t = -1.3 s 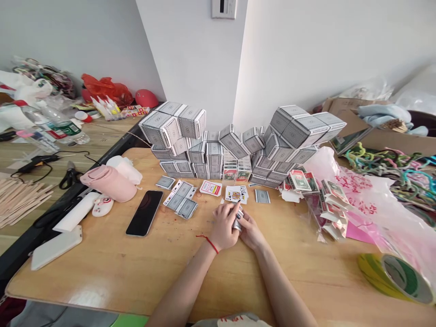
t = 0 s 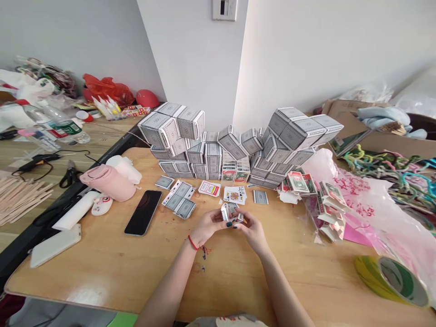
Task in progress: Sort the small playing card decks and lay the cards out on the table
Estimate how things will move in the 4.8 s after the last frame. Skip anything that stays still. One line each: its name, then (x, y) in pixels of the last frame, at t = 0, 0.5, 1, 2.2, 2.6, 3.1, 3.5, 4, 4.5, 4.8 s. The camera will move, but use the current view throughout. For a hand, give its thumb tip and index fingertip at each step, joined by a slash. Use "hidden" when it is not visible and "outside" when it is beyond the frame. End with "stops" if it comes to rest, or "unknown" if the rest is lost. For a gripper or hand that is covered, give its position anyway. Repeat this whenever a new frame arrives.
left hand: (231, 225)/(234, 213) (233, 233)/(231, 208) (233, 235)/(233, 212) (223, 219)/(229, 204) (224, 220)/(231, 205) (226, 220)/(233, 206) (227, 219)/(232, 204) (229, 220)/(235, 205) (228, 220)/(230, 203) (232, 214)/(231, 220)
right hand: (235, 225)/(236, 209) (234, 226)/(234, 205) (234, 229)/(235, 205) (234, 218)/(229, 215) (237, 217)/(233, 219) (239, 217)/(236, 223) (239, 218)/(236, 217) (240, 218)/(239, 212) (237, 219)/(237, 218) (238, 213)/(235, 222)

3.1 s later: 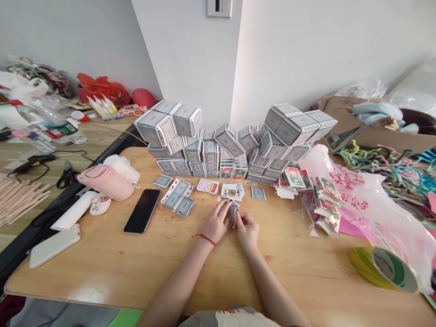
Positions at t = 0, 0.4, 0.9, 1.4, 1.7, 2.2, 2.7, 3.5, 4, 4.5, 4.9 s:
folded grey-backed playing card: (232, 212) (231, 211) (232, 210) (229, 209) (229, 212) (228, 211) (223, 205) (212, 204) (221, 207) stops
folded grey-backed playing card: (235, 209) (234, 210) (235, 209) (232, 209) (233, 213) (232, 213) (235, 207) (226, 210) (233, 211) stops
black-suit face playing card: (232, 192) (232, 192) (232, 192) (232, 192) (232, 192) (232, 192) (232, 192) (232, 192) (232, 191) (246, 190) (242, 199)
left hand: (225, 217)/(232, 203) (225, 215)/(230, 201) (227, 217)/(233, 202) (227, 217)/(228, 200) (230, 210)/(229, 216) (228, 210)/(226, 223) (219, 205)/(220, 204) (211, 206)/(208, 198) (216, 206)/(216, 205) (212, 206)/(213, 199) (216, 195)/(215, 186)
right hand: (237, 213)/(235, 219) (237, 214)/(234, 214) (238, 214)/(237, 208) (236, 215)/(235, 214) (236, 209)/(234, 219) (234, 210)/(237, 226) (236, 210)/(237, 210) (232, 218)/(233, 207) (237, 201)/(237, 193) (251, 200)/(249, 198) (249, 201)/(246, 203)

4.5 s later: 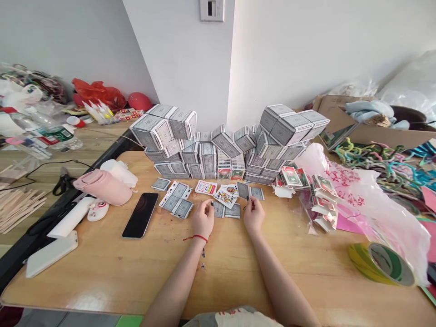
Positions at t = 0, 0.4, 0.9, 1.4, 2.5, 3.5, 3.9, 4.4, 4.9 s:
black-suit face playing card: (244, 191) (240, 199) (239, 200) (248, 196) (241, 201) (232, 199) (235, 192) stops
pink and yellow printed card: (206, 187) (206, 187) (206, 187) (206, 187) (208, 187) (221, 188) (227, 195) (225, 197) (224, 200)
left hand: (211, 207)/(212, 201) (215, 197)/(213, 188) (217, 199)/(219, 192) (234, 209)/(236, 197) (215, 193)/(217, 191) (216, 198)/(222, 196) (221, 206)/(227, 205) (218, 198)/(217, 193) (217, 198)/(218, 197)
right hand: (250, 200)/(247, 198) (248, 202)/(245, 203) (246, 203)/(244, 205) (255, 201)/(252, 204) (252, 202)/(249, 203) (240, 200)/(240, 198) (236, 198)/(233, 198) (233, 197)/(232, 194) (231, 198)/(229, 198)

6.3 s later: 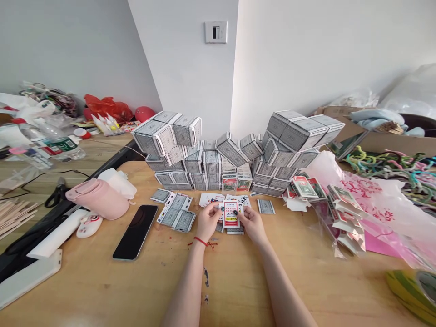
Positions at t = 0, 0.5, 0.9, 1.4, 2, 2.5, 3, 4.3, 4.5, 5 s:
left hand: (222, 212)/(222, 204) (223, 214)/(227, 209) (228, 217)/(231, 212) (231, 217)/(231, 215) (232, 216)/(229, 218) (226, 211)/(229, 218) (226, 209)/(226, 222) (224, 210)/(226, 211) (224, 210)/(226, 212) (227, 212)/(229, 217)

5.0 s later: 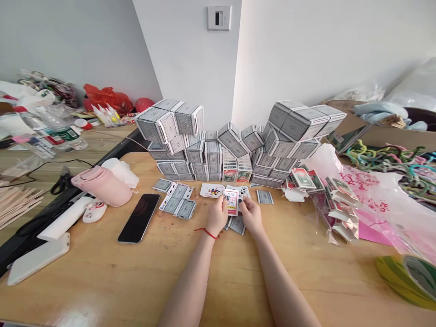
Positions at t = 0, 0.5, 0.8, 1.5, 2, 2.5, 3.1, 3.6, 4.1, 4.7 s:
pink and yellow printed card: (232, 203) (234, 204) (230, 202) (233, 204) (235, 206) (234, 209) (233, 209) (234, 208) (233, 209) (233, 212)
left hand: (226, 201)/(228, 206) (231, 203)/(231, 208) (224, 198)/(226, 206) (227, 201)/(228, 208) (230, 202)/(232, 208) (230, 201)/(231, 204) (226, 200)/(230, 208) (227, 201)/(229, 197) (227, 201)/(228, 198) (225, 203)/(229, 202)
right hand: (240, 201)/(237, 204) (242, 202)/(241, 208) (241, 199)/(236, 202) (238, 203)/(238, 204) (239, 201)/(243, 207) (240, 201)/(239, 205) (239, 201)/(239, 215) (239, 202)/(235, 201) stops

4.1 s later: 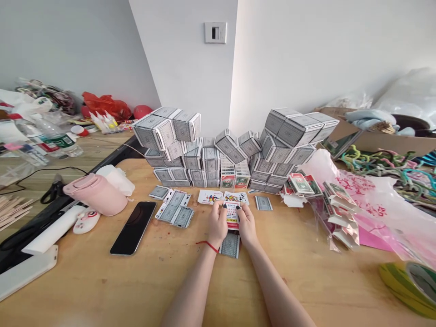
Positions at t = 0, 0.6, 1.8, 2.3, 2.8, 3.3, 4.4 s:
black-suit face playing card: (232, 212) (232, 214) (235, 219) (235, 218) (233, 215) (231, 213) (230, 223)
left hand: (226, 208)/(227, 205) (224, 211)/(228, 209) (226, 214)/(229, 213) (231, 213)/(230, 216) (229, 208)/(227, 204) (229, 209)/(228, 203) (228, 207)/(227, 219)
right hand: (238, 210)/(235, 206) (239, 211)/(235, 209) (240, 215)/(238, 214) (242, 211)/(238, 214) (239, 208)/(239, 213) (237, 211)/(236, 213) (233, 213)/(233, 217)

